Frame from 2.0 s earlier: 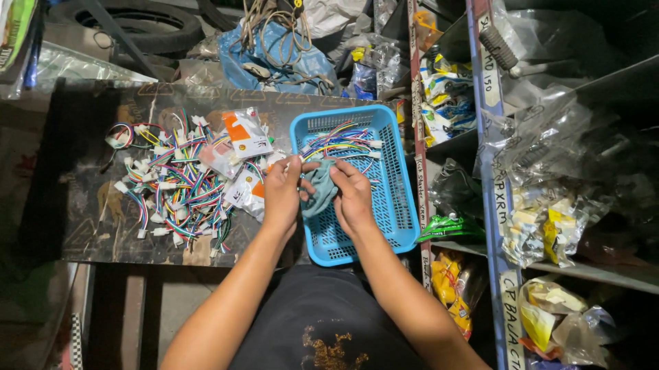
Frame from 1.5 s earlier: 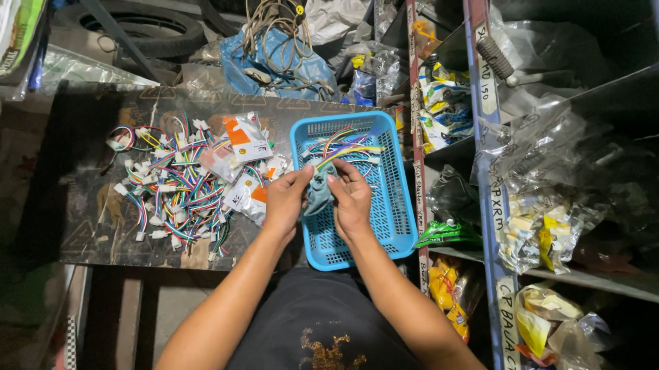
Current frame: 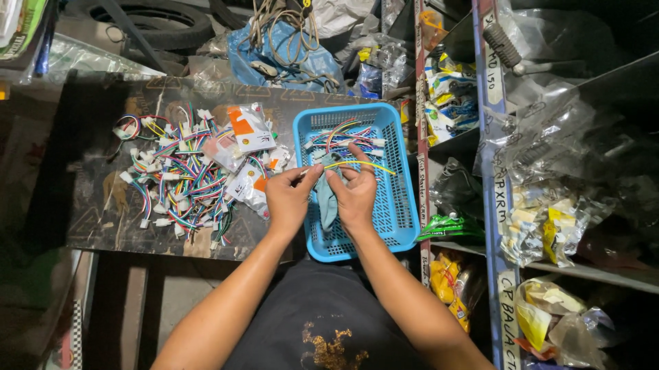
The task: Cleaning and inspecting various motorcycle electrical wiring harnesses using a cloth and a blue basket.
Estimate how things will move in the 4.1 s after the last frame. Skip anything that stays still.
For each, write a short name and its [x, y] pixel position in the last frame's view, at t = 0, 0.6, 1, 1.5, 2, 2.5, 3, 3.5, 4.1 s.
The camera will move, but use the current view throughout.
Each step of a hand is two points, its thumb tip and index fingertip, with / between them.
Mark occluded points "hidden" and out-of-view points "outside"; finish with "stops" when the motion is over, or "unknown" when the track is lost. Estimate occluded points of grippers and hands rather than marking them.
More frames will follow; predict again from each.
gray-green cleaning cloth: [326, 195] [342, 207] [371, 186] [362, 177] [343, 188] [366, 176] [340, 197] [345, 190] [395, 173]
yellow and purple wiring harness: [346, 162] [354, 168] [356, 158] [334, 148] [332, 136] [323, 138] [344, 145] [353, 146] [340, 141]
left hand: [319, 170]/[317, 168] [337, 187]/[331, 188] [336, 186]/[334, 192] [324, 176]/[319, 168] [325, 172]/[318, 163] [313, 173]/[304, 166] [332, 178]/[324, 166] [334, 184]/[332, 169] [327, 173]/[320, 167]
right hand: [327, 174]/[348, 145] [343, 181]/[364, 162] [390, 159]/[404, 151] [376, 158]/[389, 157] [353, 169]/[363, 162] [383, 157]/[391, 151] [348, 172]/[353, 161] [349, 169]/[364, 158] [413, 146]/[404, 142]

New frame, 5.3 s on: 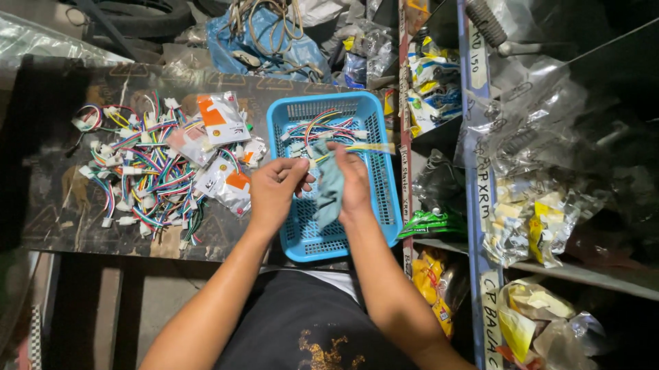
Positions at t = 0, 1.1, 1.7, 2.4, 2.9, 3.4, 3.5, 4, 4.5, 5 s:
gray-green cleaning cloth: [328, 187] [360, 169] [315, 191] [198, 198] [178, 201] [216, 180] [214, 170] [286, 184] [307, 185] [381, 147]
yellow and purple wiring harness: [348, 149] [328, 131] [326, 118] stops
red, white and blue wiring harness: hidden hidden hidden hidden [140, 190] [150, 155] [189, 142] [287, 166] [310, 170] [335, 138]
left hand: [303, 162]/[309, 167] [282, 154]/[290, 147] [308, 181]/[310, 183] [183, 206]/[173, 199] [147, 197]/[136, 191] [137, 161]/[140, 161] [166, 160]/[172, 160] [278, 174]/[283, 180] [305, 175]/[298, 190] [309, 161]/[300, 173]
right hand: [340, 150]/[325, 143] [381, 131]/[366, 126] [321, 167]/[315, 162] [191, 198]/[199, 167] [177, 197]/[183, 175] [223, 155]/[216, 148] [229, 151]/[219, 138] [296, 176]/[289, 181] [312, 173]/[303, 175] [393, 142]/[389, 139]

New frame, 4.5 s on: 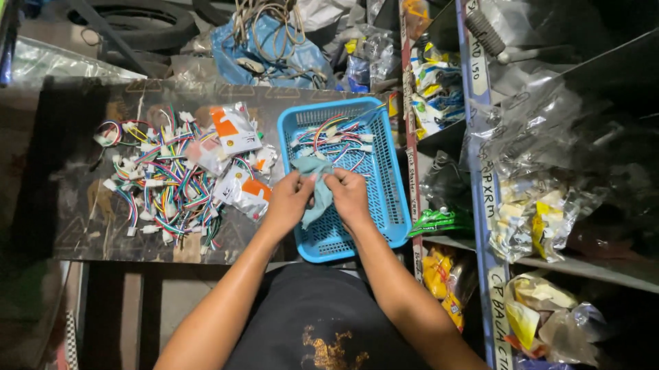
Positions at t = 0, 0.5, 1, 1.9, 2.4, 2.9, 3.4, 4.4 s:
gray-green cleaning cloth: [317, 187] [386, 148] [336, 175] [347, 185] [380, 163] [347, 182] [345, 179] [341, 187]
red, white and blue wiring harness: [320, 173] [345, 143] [345, 131] [361, 144] [367, 155] [351, 139] [356, 141] [356, 154]
left hand: [315, 177]/[309, 192] [320, 166]/[312, 177] [321, 155]/[328, 174] [336, 166]/[337, 189] [342, 173]/[344, 190] [337, 171]/[328, 179] [333, 166]/[333, 176] [335, 174]/[330, 184]
right hand: [322, 176]/[314, 178] [398, 143]/[394, 140] [338, 159]/[331, 159] [350, 169]/[342, 165] [395, 144]/[388, 135] [352, 166]/[346, 161] [353, 163]/[344, 158] [343, 173]/[340, 166]

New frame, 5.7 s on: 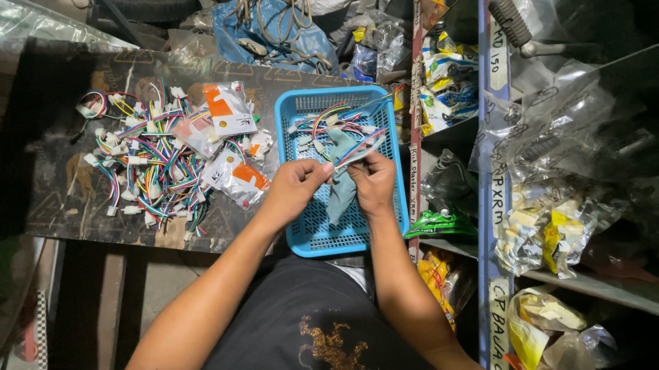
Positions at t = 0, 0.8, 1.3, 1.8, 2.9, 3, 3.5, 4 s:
gray-green cleaning cloth: [341, 181] [336, 185] [334, 187] [373, 166] [332, 179] [334, 182] [328, 188] [308, 204]
red, white and blue wiring harness: [358, 150] [359, 143] [352, 143] [357, 155] [332, 146] [339, 134] [338, 137] hidden
left hand: [330, 168]/[329, 185] [334, 171]/[322, 177] [330, 170]/[321, 176] [333, 172]/[323, 181] [329, 174]/[309, 151] [325, 176]/[309, 158] [321, 198]/[312, 190] [308, 206]/[299, 209]
right hand: [345, 164]/[348, 156] [344, 166]/[337, 160] [340, 164]/[332, 156] [396, 145]/[389, 144] [345, 147]/[327, 151] [345, 149]/[329, 155] [334, 165]/[326, 163] [312, 198]/[302, 189]

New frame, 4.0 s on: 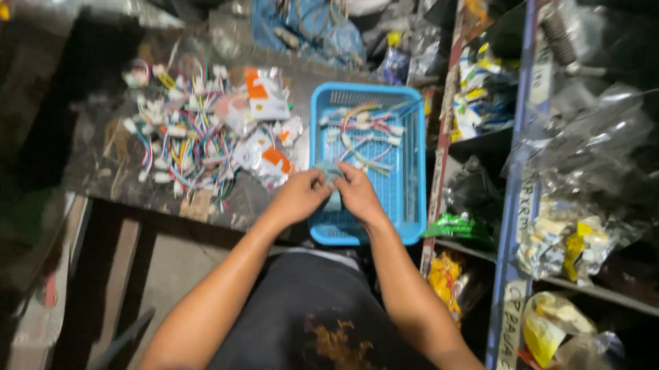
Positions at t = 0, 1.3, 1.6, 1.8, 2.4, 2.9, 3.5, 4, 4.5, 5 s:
gray-green cleaning cloth: [329, 187] [243, 201] [256, 201] [265, 206] [322, 156] [362, 150] [367, 130] [365, 148] [359, 164] [362, 159]
red, white and green wiring harness: hidden [229, 169] [238, 165] [239, 169] [339, 119] [362, 105] [361, 101] [358, 135] [366, 130] [364, 136]
left hand: [330, 188]/[320, 191] [229, 177]/[233, 178] [236, 174]/[246, 179] [243, 180]/[250, 180] [300, 168]/[299, 158] [350, 137]/[350, 129] [355, 128]/[357, 119] [361, 137]/[349, 113] [356, 141]/[350, 150] [363, 151]/[352, 151]
right hand: [333, 181]/[324, 172] [249, 200]/[231, 175] [258, 195]/[245, 178] [267, 201]/[256, 186] [327, 157]/[333, 129] [380, 133]/[368, 124] [383, 121]/[367, 115] [366, 137]/[359, 137] [364, 139]/[356, 139] [364, 142]/[358, 143]

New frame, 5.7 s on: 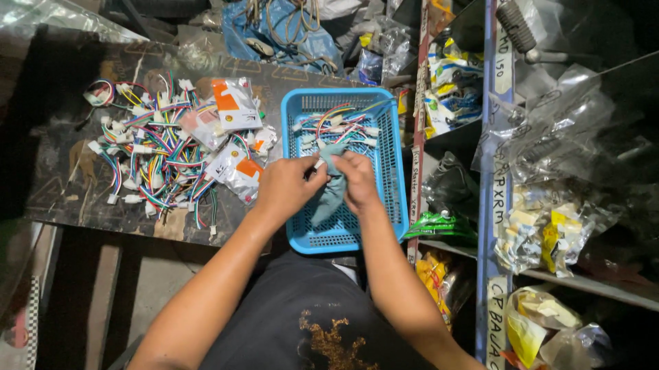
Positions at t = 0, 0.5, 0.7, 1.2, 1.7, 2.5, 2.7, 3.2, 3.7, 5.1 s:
gray-green cleaning cloth: [331, 185] [325, 184] [326, 184] [363, 167] [365, 170] [316, 171] [308, 180] [321, 151] [339, 145] [324, 170]
red, white and green wiring harness: [327, 157] [321, 164] [323, 163] [339, 142] [332, 153] [280, 101] [286, 102] [271, 104] [312, 125] [322, 161]
left hand: [326, 168]/[318, 159] [321, 168]/[308, 173] [322, 170]/[309, 173] [320, 169]/[315, 172] [311, 156]/[307, 165] [283, 136]/[285, 144] [287, 136]/[288, 144] [276, 138]/[270, 144] [305, 155]/[305, 160] [316, 164]/[304, 175]
right hand: [334, 158]/[327, 157] [327, 163]/[319, 160] [327, 160]/[320, 159] [377, 137]/[361, 137] [382, 132]/[365, 138] [325, 151]/[318, 157] [318, 155]/[313, 174] [374, 130]/[333, 126] [351, 154]/[352, 141] [326, 175]/[325, 165]

